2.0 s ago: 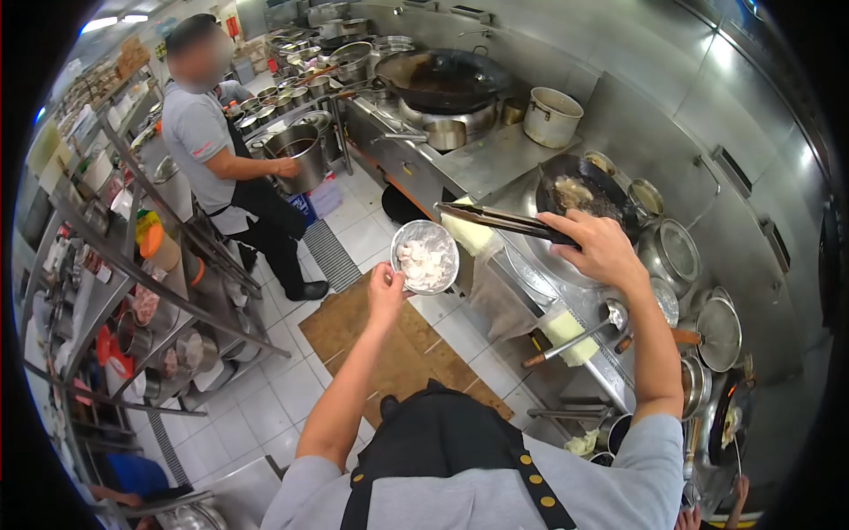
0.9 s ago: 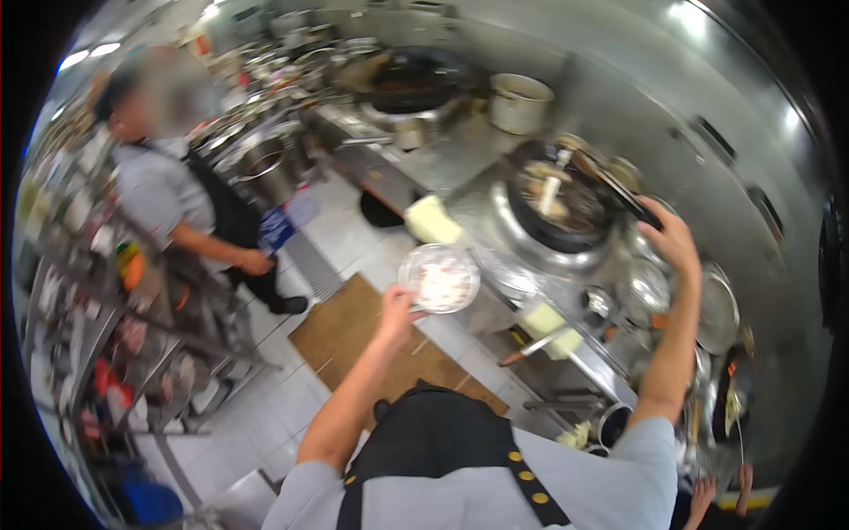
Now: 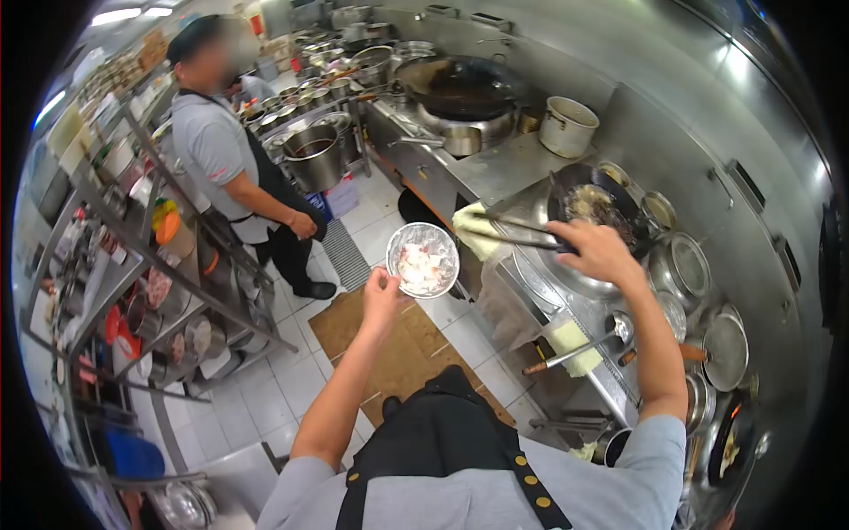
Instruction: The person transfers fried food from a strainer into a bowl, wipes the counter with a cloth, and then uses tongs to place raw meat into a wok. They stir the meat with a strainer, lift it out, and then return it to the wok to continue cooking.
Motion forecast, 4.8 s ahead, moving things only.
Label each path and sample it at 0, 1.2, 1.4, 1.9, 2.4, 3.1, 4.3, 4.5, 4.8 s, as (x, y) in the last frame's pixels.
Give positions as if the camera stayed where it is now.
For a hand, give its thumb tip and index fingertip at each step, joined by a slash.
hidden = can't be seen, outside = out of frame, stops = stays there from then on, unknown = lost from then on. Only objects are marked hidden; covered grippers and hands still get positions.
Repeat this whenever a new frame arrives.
floured metal bowl: (422, 260) (484, 262) (473, 261) (474, 278) (425, 273) (446, 257) (459, 252) (469, 249) (456, 250)
black-handled metal tongs: (517, 232) (553, 263) (558, 244) (620, 238) (630, 202) (529, 227) (550, 232) (527, 250) (532, 232)
flour-coated meat piece: hidden (487, 249) (492, 238) (573, 216) hidden hidden hidden hidden hidden
flour-coated meat piece: hidden hidden hidden hidden hidden hidden hidden (465, 241) (469, 220)
left hand: (399, 272)/(395, 278) (457, 269)/(451, 273) (447, 269)/(440, 272) (449, 285)/(446, 286) (400, 284)/(399, 287) (423, 264)/(418, 269) (434, 258)/(430, 262) (443, 255)/(434, 260) (434, 256)/(428, 261)
right hand: (564, 255)/(556, 221) (587, 282)/(581, 254) (598, 275)/(592, 242) (647, 269)/(647, 243) (639, 235)/(650, 226) (571, 263)/(564, 227) (585, 257)/(582, 223) (568, 269)/(558, 241) (571, 261)/(565, 231)

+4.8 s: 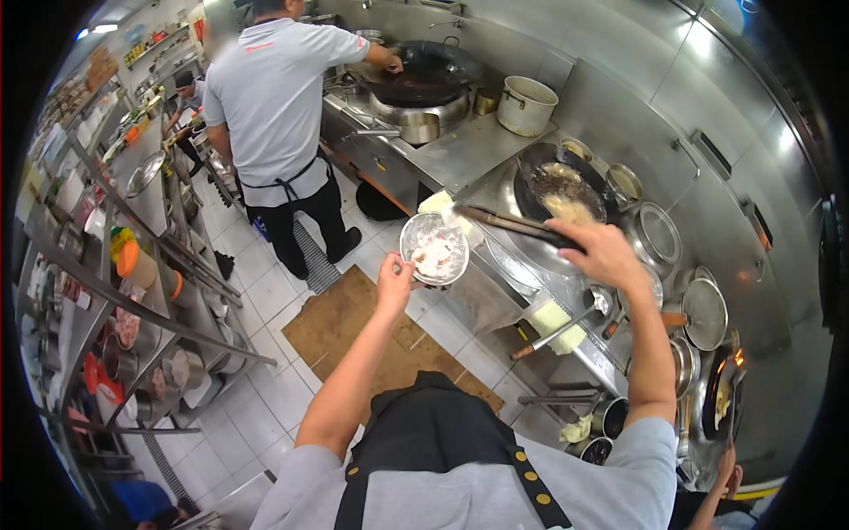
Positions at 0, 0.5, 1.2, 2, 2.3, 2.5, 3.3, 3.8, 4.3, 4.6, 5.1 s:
floured metal bowl: (435, 249) (434, 265) (435, 242) (435, 272) (413, 270) (395, 263) (438, 245) (448, 247) (466, 241) (479, 237) (457, 241)
black-handled metal tongs: (520, 227) (586, 193) (500, 231) (604, 186) (602, 182) (562, 170) (506, 246) (520, 242) (546, 214) (564, 204) (535, 215)
flour-coated meat piece: (452, 220) (553, 180) hidden hidden hidden hidden hidden hidden hidden hidden hidden
flour-coated meat piece: hidden hidden (431, 239) (562, 183) hidden hidden hidden hidden hidden hidden hidden
flour-coated meat piece: hidden hidden hidden hidden hidden hidden hidden hidden (485, 192) (475, 196) (458, 204)
left hand: (412, 258)/(407, 264) (408, 276)/(406, 281) (408, 256)/(402, 261) (412, 284)/(408, 287) (390, 282)/(389, 285) (374, 277)/(371, 280) (417, 265)/(411, 272) (428, 259)/(423, 266) (446, 252)/(441, 256) (459, 246)/(454, 249) (441, 253)/(435, 260)
right hand: (563, 253)/(554, 223) (607, 212)/(607, 196) (541, 245)/(527, 217) (628, 213)/(627, 191) (608, 200)/(617, 191) (587, 196)/(589, 172) (547, 269)/(541, 237) (560, 266)/(555, 236) (586, 248)/(582, 218) (596, 243)/(595, 210) (572, 247)/(566, 216)

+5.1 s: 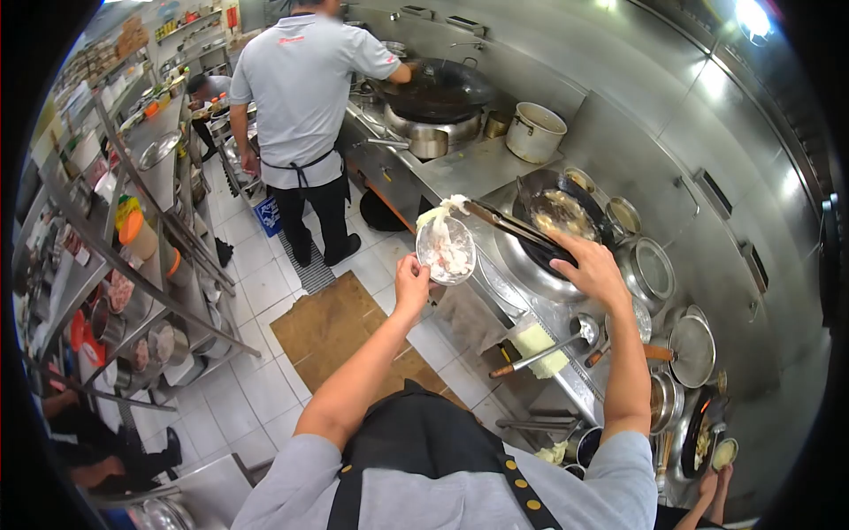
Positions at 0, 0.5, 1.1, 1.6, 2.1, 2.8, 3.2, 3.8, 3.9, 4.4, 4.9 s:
floured metal bowl: (446, 250) (437, 257) (404, 276) (388, 252) (410, 250) (405, 268) (386, 253) (423, 248) (429, 250) (454, 248) (445, 257)
black-handled metal tongs: (520, 229) (511, 244) (579, 214) (474, 245) (473, 255) (587, 220) (525, 203) (481, 246) (484, 254) (510, 252) (509, 254)
flour-coated meat piece: (447, 212) (441, 212) (558, 214) hidden hidden hidden hidden hidden hidden hidden hidden
left hand: (429, 261)/(422, 266) (419, 267)/(414, 270) (383, 290)/(379, 293) (371, 269)/(366, 276) (392, 265)/(386, 270) (384, 282)/(380, 287) (368, 269)/(363, 275) (404, 259)/(398, 263) (409, 259)/(403, 263) (434, 259)/(427, 264) (426, 267)/(419, 271)
right hand: (553, 263)/(551, 233) (546, 273)/(544, 242) (588, 229)/(597, 222) (515, 263)/(505, 233) (510, 275)/(504, 248) (589, 231)/(600, 226) (552, 226)/(554, 199) (515, 269)/(511, 244) (518, 271)/(515, 246) (542, 275)/(539, 245) (543, 279)/(539, 254)

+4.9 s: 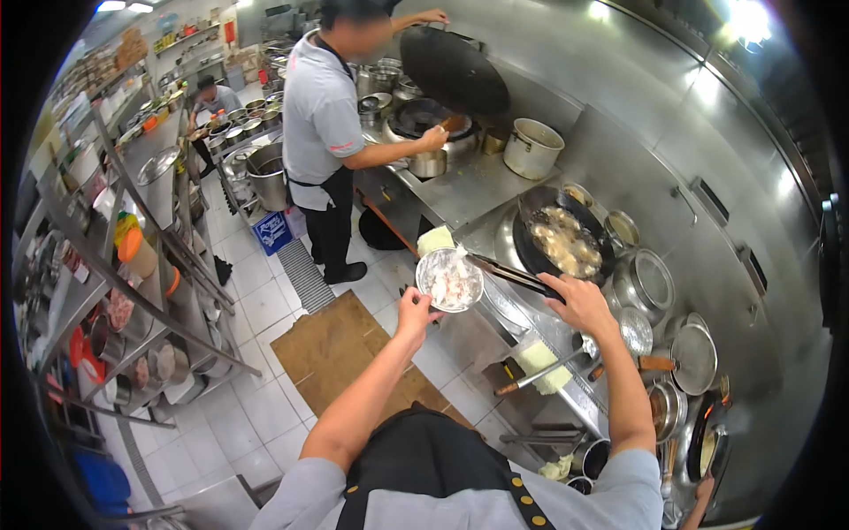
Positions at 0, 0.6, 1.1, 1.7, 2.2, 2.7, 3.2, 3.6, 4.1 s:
floured metal bowl: (450, 280) (438, 292) (403, 281) (439, 272) (464, 276) (437, 284) (438, 266) (453, 282) (433, 289)
black-handled metal tongs: (515, 277) (589, 234) (534, 232) (497, 276) (535, 269) (602, 258) (491, 280) (532, 273) (601, 224)
flour-coated meat piece: (455, 260) (567, 222) hidden hidden hidden hidden hidden hidden hidden
flour-coated meat piece: hidden hidden hidden (430, 267) (479, 249) hidden hidden hidden hidden
flour-coated meat piece: hidden hidden hidden hidden hidden hidden (432, 267) (481, 257) hidden
left hand: (431, 291)/(425, 295) (417, 305)/(412, 308) (383, 295)/(379, 299) (420, 287)/(414, 292) (444, 287)/(437, 292) (418, 296)/(412, 301) (418, 285)/(411, 289) (432, 293)/(426, 297) (412, 302)/(408, 307)
right hand: (549, 301)/(544, 276) (601, 248)/(607, 239) (563, 254)/(565, 228) (534, 299)/(529, 268) (565, 295)/(564, 271) (608, 283)/(620, 276) (531, 302)/(525, 274) (565, 297)/(561, 273) (603, 243)/(614, 236)

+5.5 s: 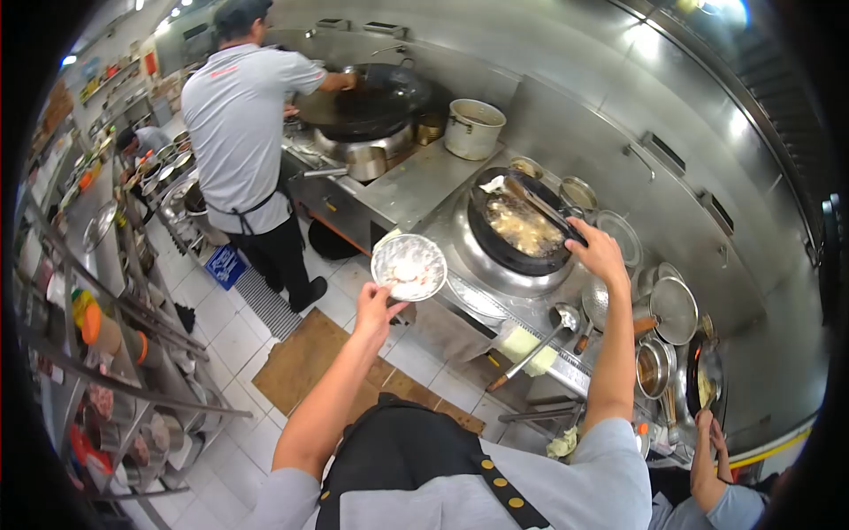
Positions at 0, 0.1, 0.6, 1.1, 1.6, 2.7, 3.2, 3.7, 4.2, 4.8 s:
floured metal bowl: (409, 268) (406, 269) (370, 268) (400, 263) (410, 271) (561, 296) (495, 287) (470, 282) (521, 275) (497, 271)
black-handled metal tongs: (544, 208) (553, 200) (484, 224) (462, 268) (543, 200) (483, 394) (564, 392) (535, 356) (515, 403) (493, 365)
flour-coated meat piece: (494, 184) (519, 191) hidden hidden hidden hidden hidden hidden hidden hidden
flour-coated meat piece: hidden hidden (364, 274) (407, 264) (506, 193) hidden hidden hidden hidden hidden
long metal ladle: (535, 350) (535, 350) (535, 350) (535, 350) (535, 350) (535, 350) (544, 360) (543, 336) (535, 315) (535, 315)
left hand: (390, 281)/(385, 286) (386, 283)/(381, 289) (351, 287)/(347, 294) (380, 280)/(374, 286) (389, 288)/(384, 294) (531, 298)/(525, 300) (467, 295)/(462, 297) (439, 293)/(434, 295) (491, 281)/(485, 284) (475, 282)/(470, 284)
right hand: (568, 241)/(570, 217) (571, 226)/(575, 209) (519, 248)/(513, 215) (502, 282)/(495, 255) (561, 221)/(564, 205) (485, 406)/(489, 407) (545, 415)/(553, 416) (502, 365)/(510, 368) (489, 397)/(489, 400) (507, 358)/(503, 351)

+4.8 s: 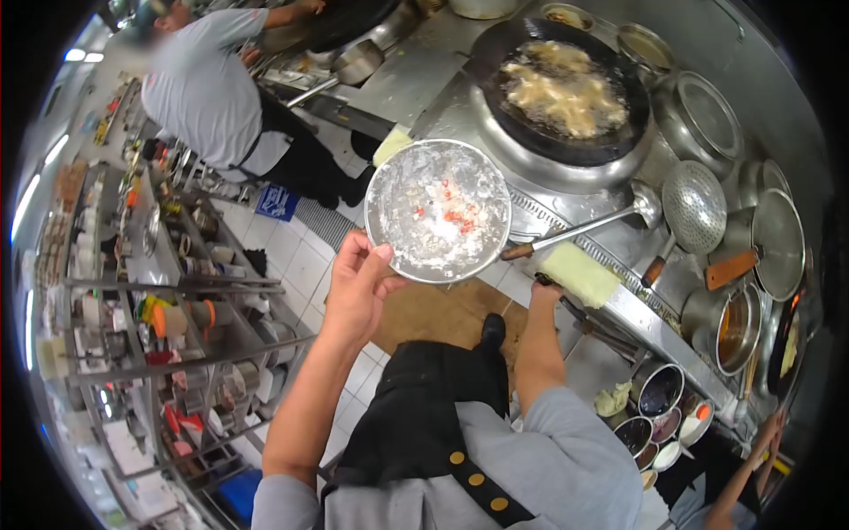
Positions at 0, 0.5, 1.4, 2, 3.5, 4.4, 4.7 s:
floured metal bowl: (438, 211) (264, 396) outside hidden hidden hidden hidden
black-handled metal tongs: (547, 281) (453, 325) (267, 393) (412, 306) (302, 369) (290, 352) (272, 354)
wooden-handled mesh strainer: (777, 245) (777, 245) (777, 245) (777, 245) (777, 245) (705, 99) (643, 11)
left hand: (386, 243)/(380, 246) (264, 418)/(266, 421) outside (305, 446)/(303, 449) (295, 355)/(313, 363) (291, 350)/(306, 346) (274, 351)/(287, 348)
right hand: (564, 272)/(560, 262) (513, 333)/(518, 331) (275, 397)/(285, 394) (411, 317)/(431, 319) (707, 303)/(692, 288) (682, 251)/(712, 225) (645, 208)/(679, 163)

